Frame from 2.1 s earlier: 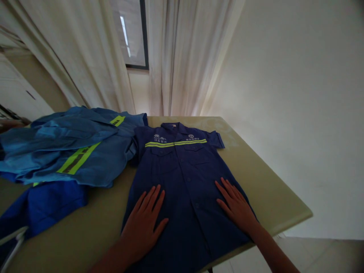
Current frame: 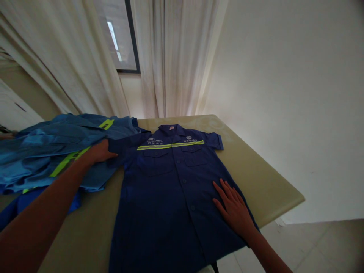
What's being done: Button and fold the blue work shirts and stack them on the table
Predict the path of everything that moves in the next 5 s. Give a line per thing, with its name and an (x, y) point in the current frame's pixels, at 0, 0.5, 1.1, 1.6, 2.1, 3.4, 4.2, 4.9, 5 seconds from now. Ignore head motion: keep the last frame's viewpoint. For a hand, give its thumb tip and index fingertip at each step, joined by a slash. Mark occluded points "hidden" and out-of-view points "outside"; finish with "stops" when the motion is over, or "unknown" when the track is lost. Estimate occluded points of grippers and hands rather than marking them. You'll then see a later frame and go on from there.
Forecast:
left hand: (118, 147)/(112, 142) (133, 132)/(130, 133) (149, 154)/(147, 150) (163, 184)/(165, 168) (167, 268)/(180, 231) (162, 135)/(165, 128) (164, 136)/(165, 131) (161, 131)/(161, 134) (161, 133)/(162, 133)
right hand: (214, 199)/(213, 182) (213, 198)/(213, 181) (211, 196)/(212, 180) (212, 197)/(212, 180) (223, 223)/(221, 198) (169, 147)/(171, 141) (169, 147)/(170, 141) unknown

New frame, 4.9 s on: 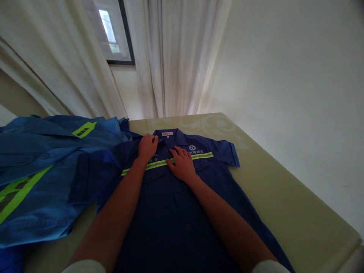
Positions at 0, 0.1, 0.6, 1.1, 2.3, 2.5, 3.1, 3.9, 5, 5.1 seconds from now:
navy blue work shirt: (173, 196) (174, 196) (174, 196) (174, 195) (175, 193) (174, 193) (175, 193) (174, 193) (177, 213) (177, 215)
left hand: (157, 137)/(158, 141) (158, 140)/(159, 139) (160, 137)/(163, 138) (153, 138)/(156, 133) (159, 140)/(165, 143) (162, 140)/(165, 141) (165, 139)/(162, 132) (180, 140)/(181, 139) (185, 203)/(186, 182) (184, 206)/(186, 185)

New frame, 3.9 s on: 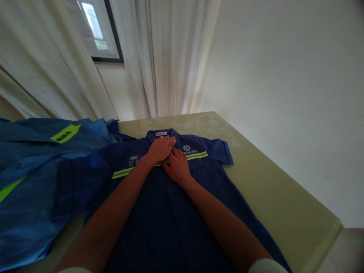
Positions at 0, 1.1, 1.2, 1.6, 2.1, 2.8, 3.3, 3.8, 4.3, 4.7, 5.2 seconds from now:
navy blue work shirt: (169, 196) (172, 217) (173, 219) (174, 222) (175, 219) (174, 218) (175, 218) (175, 217) (175, 218) (171, 217) (170, 218)
left hand: (173, 141)/(175, 139) (181, 206)/(181, 184) (179, 209)/(181, 187) (196, 188)/(188, 178) (192, 160)/(194, 156) (189, 158)/(189, 157) (185, 157)/(185, 152) (182, 159)/(184, 152) (181, 167)/(181, 161) (89, 176)/(72, 175) unknown
right hand: (163, 160)/(165, 152) (216, 147)/(226, 145) (216, 154)/(225, 151) (221, 153)/(229, 145) (201, 171)/(187, 167) (200, 175)/(197, 167) (206, 176)/(202, 164) (203, 177)/(200, 175) (198, 175)/(196, 161) stops

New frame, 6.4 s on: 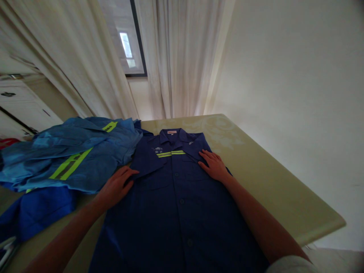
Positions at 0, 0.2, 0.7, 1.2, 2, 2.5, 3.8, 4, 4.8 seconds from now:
navy blue work shirt: (173, 193) (174, 193) (173, 194) (174, 193) (173, 187) stops
left hand: (133, 179)/(138, 173) (136, 169)/(137, 167) (131, 169)/(130, 168) (136, 162)/(132, 165) (162, 133)/(161, 130) (162, 144)/(167, 142) (145, 143)/(145, 142) (141, 142)/(143, 143) (166, 149)/(167, 147)
right hand: (199, 161)/(198, 152) (199, 162)/(198, 152) (199, 162)/(198, 152) (199, 162)/(198, 152) (198, 162)/(198, 152) (198, 162)/(198, 153) (203, 142)/(200, 141) (205, 142)/(201, 140) (187, 150)/(182, 148)

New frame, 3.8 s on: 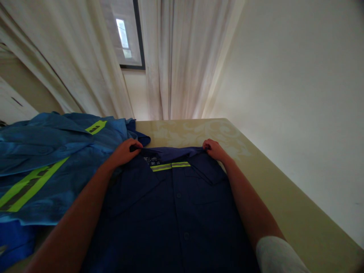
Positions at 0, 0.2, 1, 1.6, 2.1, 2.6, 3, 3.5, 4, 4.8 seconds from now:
navy blue work shirt: (173, 203) (174, 204) (174, 205) (173, 205) (173, 205) (173, 205) (174, 204) (175, 206) (175, 242) (186, 269)
left hand: (140, 150)/(141, 148) (135, 149)/(137, 149) (165, 159)/(167, 156) (164, 156)/(162, 160) (164, 158)/(158, 162) (162, 155)/(162, 148) (149, 150)/(148, 141) (137, 147)/(139, 141) outside/(136, 234) unknown
right hand: (208, 151)/(204, 149) (209, 151)/(204, 148) (190, 161)/(185, 158) (184, 162)/(189, 163) (186, 157)/(190, 160) (176, 154)/(179, 144) (186, 146)/(192, 136) (203, 144)/(204, 146) (253, 226)/(252, 213) outside

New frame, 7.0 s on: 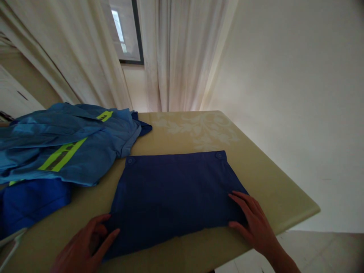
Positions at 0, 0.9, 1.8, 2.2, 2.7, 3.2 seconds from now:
navy blue work shirt: (177, 196) (201, 190) (240, 159) (233, 134) (233, 140) (233, 140)
light blue work shirt: (65, 140) (65, 140) (65, 140) (65, 140) (67, 140) (126, 177)
right hand: (229, 219)/(229, 197) (193, 231)/(199, 196) (224, 177)/(229, 167) (222, 144)/(225, 140) (209, 168)/(206, 161) (198, 167)/(187, 166)

